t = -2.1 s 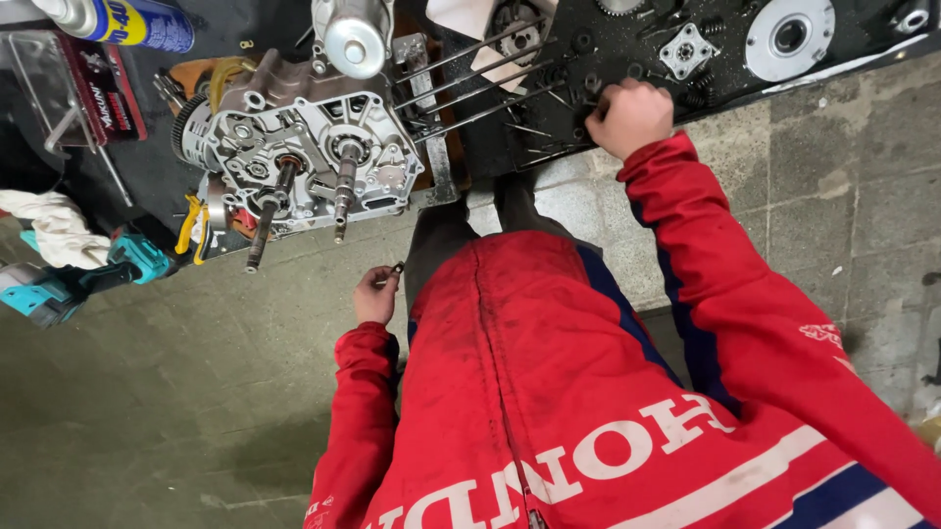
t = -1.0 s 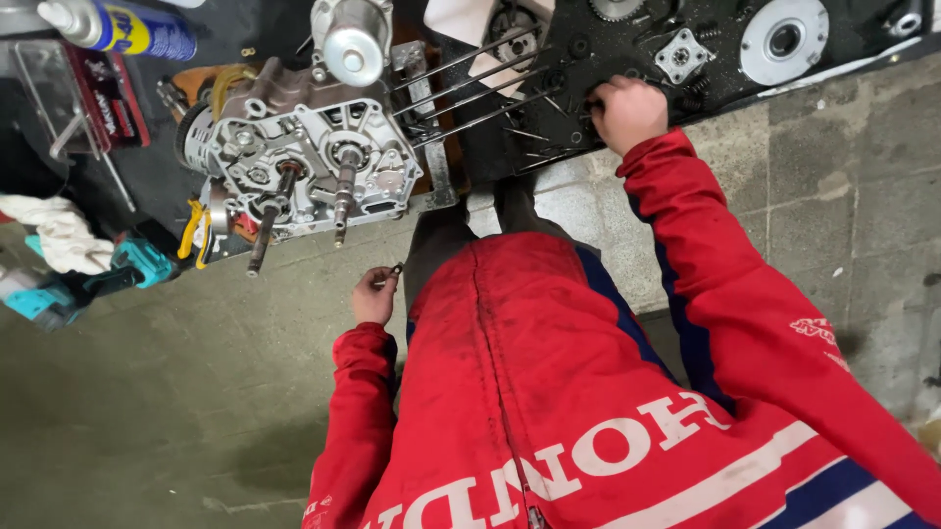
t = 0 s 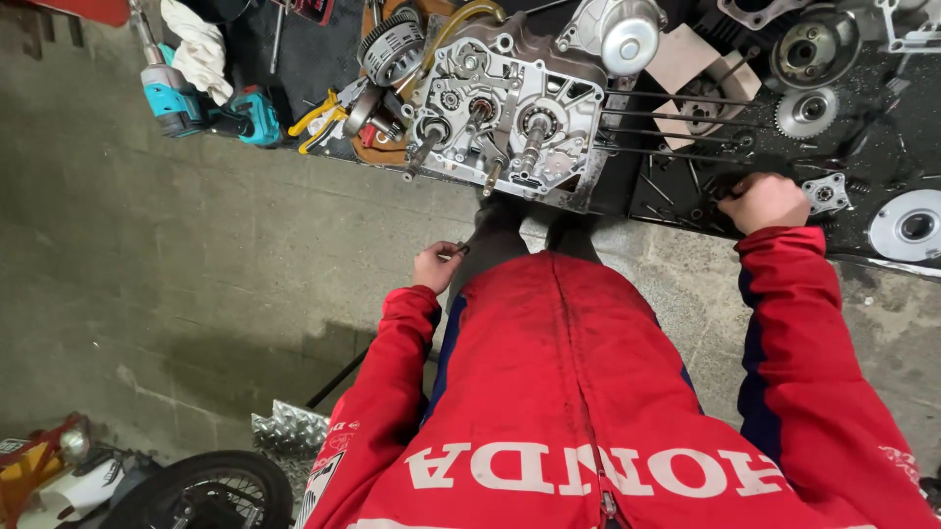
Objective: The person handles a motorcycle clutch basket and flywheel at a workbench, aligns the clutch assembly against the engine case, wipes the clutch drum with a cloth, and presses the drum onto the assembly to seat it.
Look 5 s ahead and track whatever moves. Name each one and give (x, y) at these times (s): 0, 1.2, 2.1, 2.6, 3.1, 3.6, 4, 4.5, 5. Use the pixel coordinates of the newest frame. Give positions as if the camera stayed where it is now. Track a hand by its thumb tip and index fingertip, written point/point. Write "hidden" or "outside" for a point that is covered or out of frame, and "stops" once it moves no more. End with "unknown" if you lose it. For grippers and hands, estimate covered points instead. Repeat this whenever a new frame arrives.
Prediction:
small metal washer: (460, 248) (463, 249) (463, 248) (467, 244) (470, 124) (495, 115) (510, 116) (514, 119) hidden
left hand: (460, 255)/(456, 249) (460, 255)/(456, 251) (461, 254)/(456, 250) (463, 249)/(460, 242) (457, 131)/(459, 117) (481, 112)/(488, 105) (497, 122)/(507, 111) (496, 137)/(512, 115) (491, 131)/(510, 108)
right hand: (721, 203)/(739, 195) (729, 204)/(738, 201) (737, 197)/(743, 196) (736, 207)/(746, 202) (748, 208)/(750, 211) (721, 237)/(726, 244) (717, 244)/(721, 249) stops

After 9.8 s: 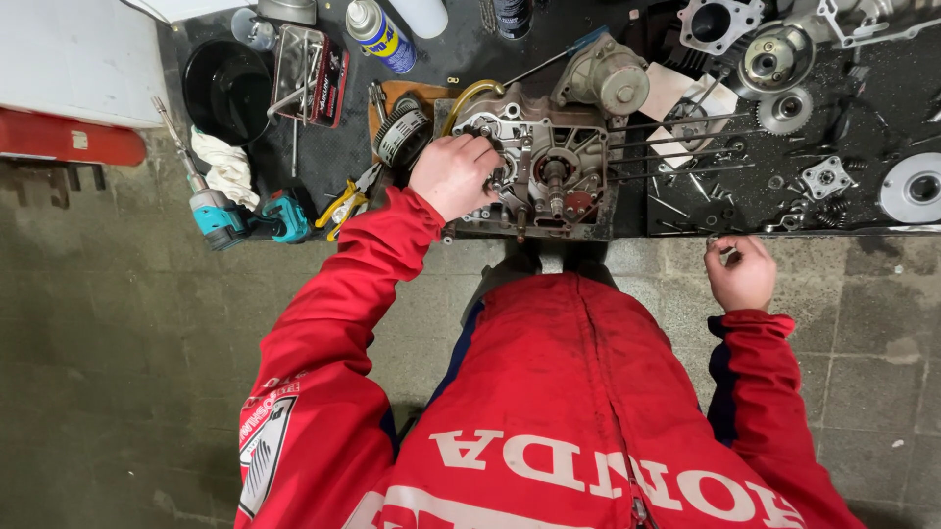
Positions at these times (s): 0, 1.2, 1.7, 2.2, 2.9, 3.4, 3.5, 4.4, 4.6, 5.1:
small metal retaining ring: (710, 242) (709, 239) (697, 233) (590, 241) (469, 198) (453, 192) (450, 191) hidden hidden hidden
left hand: (492, 191)/(492, 167) (495, 195)/(479, 170) (495, 193)/(480, 171) (568, 271)/(573, 234) (474, 219)/(466, 197) (460, 210)/(447, 193) (457, 208)/(442, 191) (434, 184)/(422, 181) (431, 174)/(429, 175) (361, 247)/(346, 238)
right hand: (712, 246)/(718, 246) (712, 242)/(716, 243) (697, 241)/(700, 241) (607, 256)/(602, 248) (598, 247)/(592, 232) (656, 222)/(655, 210) (649, 224)/(648, 211) (631, 232)/(634, 219) (631, 233)/(631, 221) (640, 250)/(644, 242)

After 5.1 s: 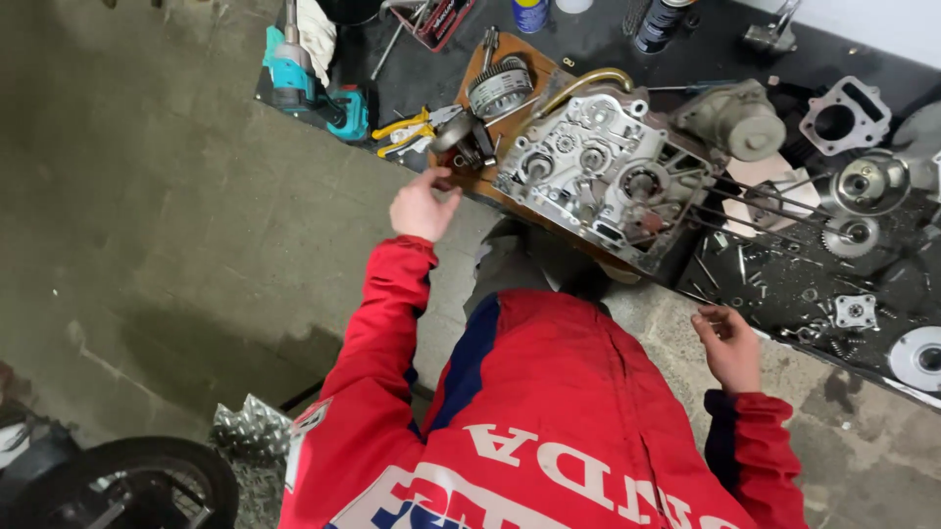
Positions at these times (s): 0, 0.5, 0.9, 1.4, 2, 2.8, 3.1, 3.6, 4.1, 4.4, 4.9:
silver clutch basket with gear ring: (500, 88) (562, 112) (550, 124) (559, 223) (575, 256) (491, 266) (481, 255) (461, 254) (466, 260) (476, 270) (566, 311)
dark steel flywheel drum with geared shaft: (462, 138) (462, 138) (462, 138) (462, 138) (462, 138) (462, 138) (520, 130) (512, 122) (501, 143) (551, 243) (740, 401)
left hand: (457, 187)/(446, 172) (551, 138)/(561, 90) (538, 110)/(529, 83) (519, 222)/(530, 170) (545, 245)/(554, 202) (476, 259)/(481, 230) (464, 252)/(466, 223) (434, 246)/(447, 218) (442, 254)/(450, 203) (454, 264)/(470, 210) (580, 300)/(582, 250)
right hand: (697, 318)/(701, 313) (631, 336)/(637, 331) (587, 315)/(587, 308) (565, 252)/(582, 218) (585, 294)/(619, 254) (520, 255)/(527, 243) (536, 183)/(566, 184) (527, 172)/(550, 167) (539, 222)/(550, 191) (573, 329)/(590, 295) (656, 438)/(699, 417)

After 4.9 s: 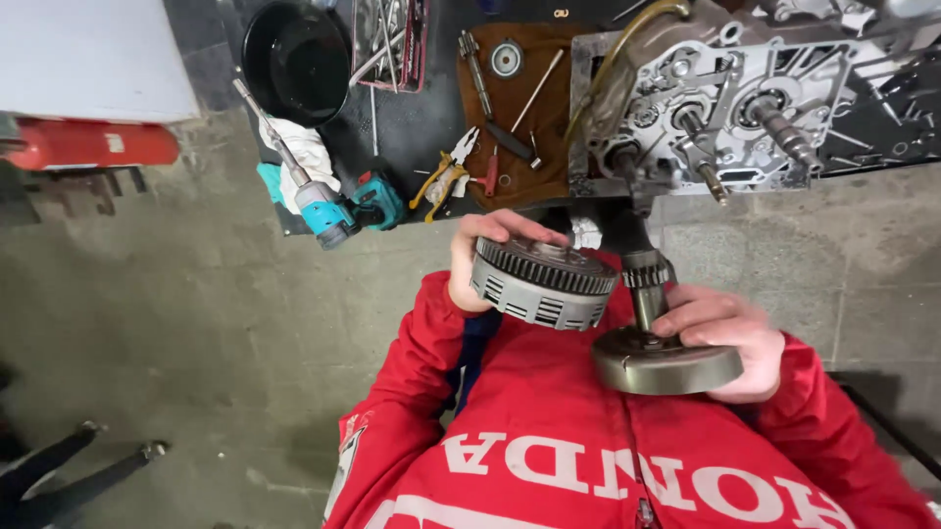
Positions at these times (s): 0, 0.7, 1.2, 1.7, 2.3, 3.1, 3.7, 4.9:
silver clutch basket with gear ring: (543, 282) (446, 252) (434, 248) (413, 284) (296, 350) (112, 385) (94, 425) (39, 460)
dark steel flywheel drum with geared shaft: (663, 353) (542, 243) (476, 141) (456, 115) (469, 153) stops
white and teal cloth: (294, 162) (294, 162) (294, 162) (294, 162) (298, 173) (101, 376) (109, 398) (12, 453)
left hand: (529, 282)/(502, 236) (445, 267)/(421, 244) (421, 260)/(401, 241) (400, 291)/(394, 269) (285, 364)/(282, 349) (159, 407)/(112, 381) (82, 474)/(25, 432) (72, 507)/outside
right hand: (672, 369)/(695, 334) (549, 258)/(542, 218) (483, 146)/(490, 119) (464, 146)/(465, 115) (308, 220)/(292, 205) (95, 412)/(94, 355) (111, 394)/(119, 371) (106, 434)/(71, 422)

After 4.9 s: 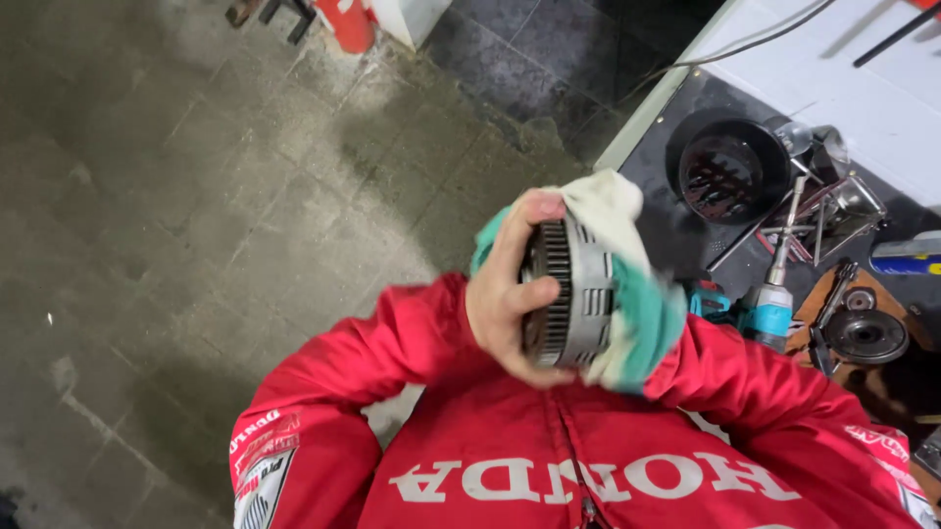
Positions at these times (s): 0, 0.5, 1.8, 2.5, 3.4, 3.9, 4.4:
silver clutch basket with gear ring: (569, 291) (502, 266) (837, 466) (896, 452) outside (934, 372) (871, 308)
dark steel flywheel drum with geared shaft: (866, 336) (866, 336) (866, 336) (866, 336) (866, 336) (866, 336) (799, 282)
white and teal cloth: (615, 276) (553, 261) (528, 180) stops
left hand: (571, 377)/(551, 285) (465, 229)/(514, 216) (876, 476)/(877, 442) (897, 457)/(895, 408) outside (918, 369)/(914, 321) (856, 308)/(840, 270)
right hand: (556, 303)/(532, 258) (595, 250)/(576, 237) (816, 467)/(831, 454) (911, 479)/(930, 448) outside (886, 362)/(886, 343) (788, 275)/(813, 282)

